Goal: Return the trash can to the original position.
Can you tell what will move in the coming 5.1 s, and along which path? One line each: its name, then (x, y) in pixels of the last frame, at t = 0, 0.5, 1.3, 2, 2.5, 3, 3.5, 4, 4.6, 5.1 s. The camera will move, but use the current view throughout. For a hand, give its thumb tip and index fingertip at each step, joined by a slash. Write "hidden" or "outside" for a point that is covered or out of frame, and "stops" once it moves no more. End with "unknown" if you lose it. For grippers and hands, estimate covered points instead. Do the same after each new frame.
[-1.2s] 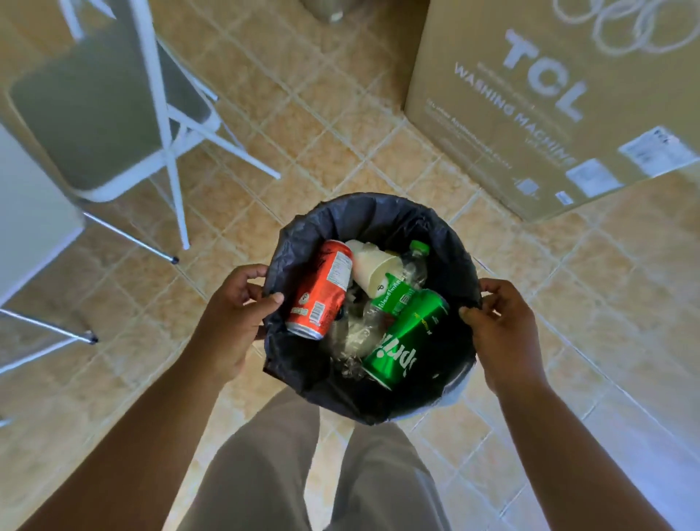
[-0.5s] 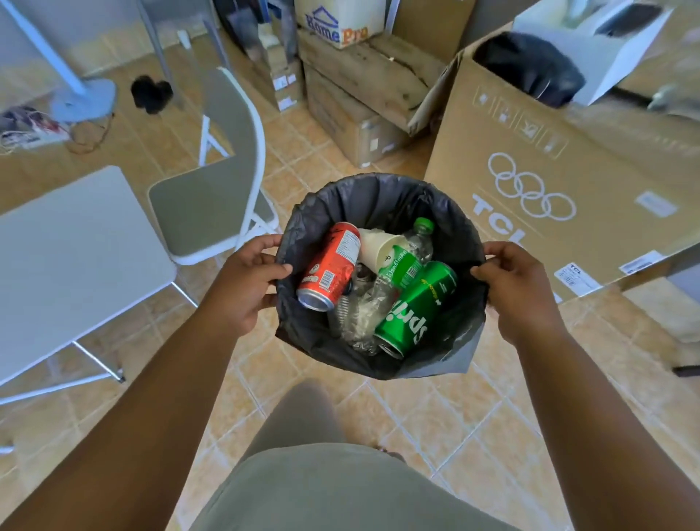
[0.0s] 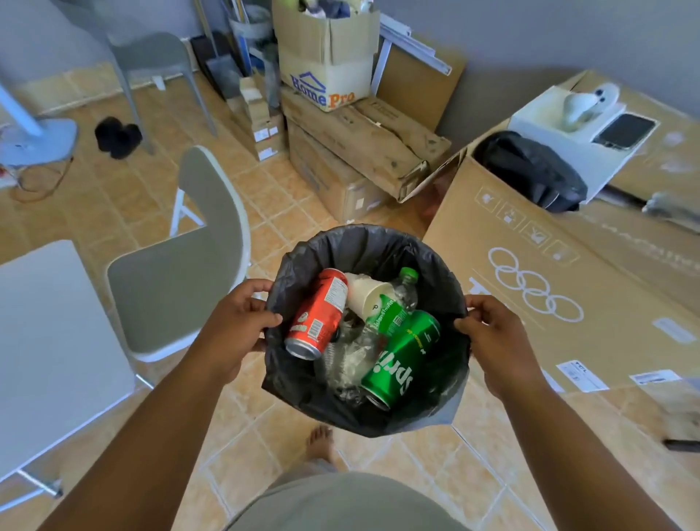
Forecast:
round trash can with black liner: (367, 328) (356, 207) (282, 87) (195, 24) (106, 22) outside outside outside (19, 234) (35, 265)
left hand: (278, 314)/(281, 287) (287, 202)/(287, 182) (231, 98)/(226, 82) (154, 42)/(145, 28) (79, 49)/(65, 40) outside outside outside (42, 255)/(25, 261) (63, 283)/(44, 287)
right hand: (459, 326)/(453, 307) (422, 200)/(417, 184) (328, 74)/(325, 65) (226, 9)/outside outside (11, 20)/(0, 15) outside outside (1, 213)/outside (20, 245)/(14, 248)

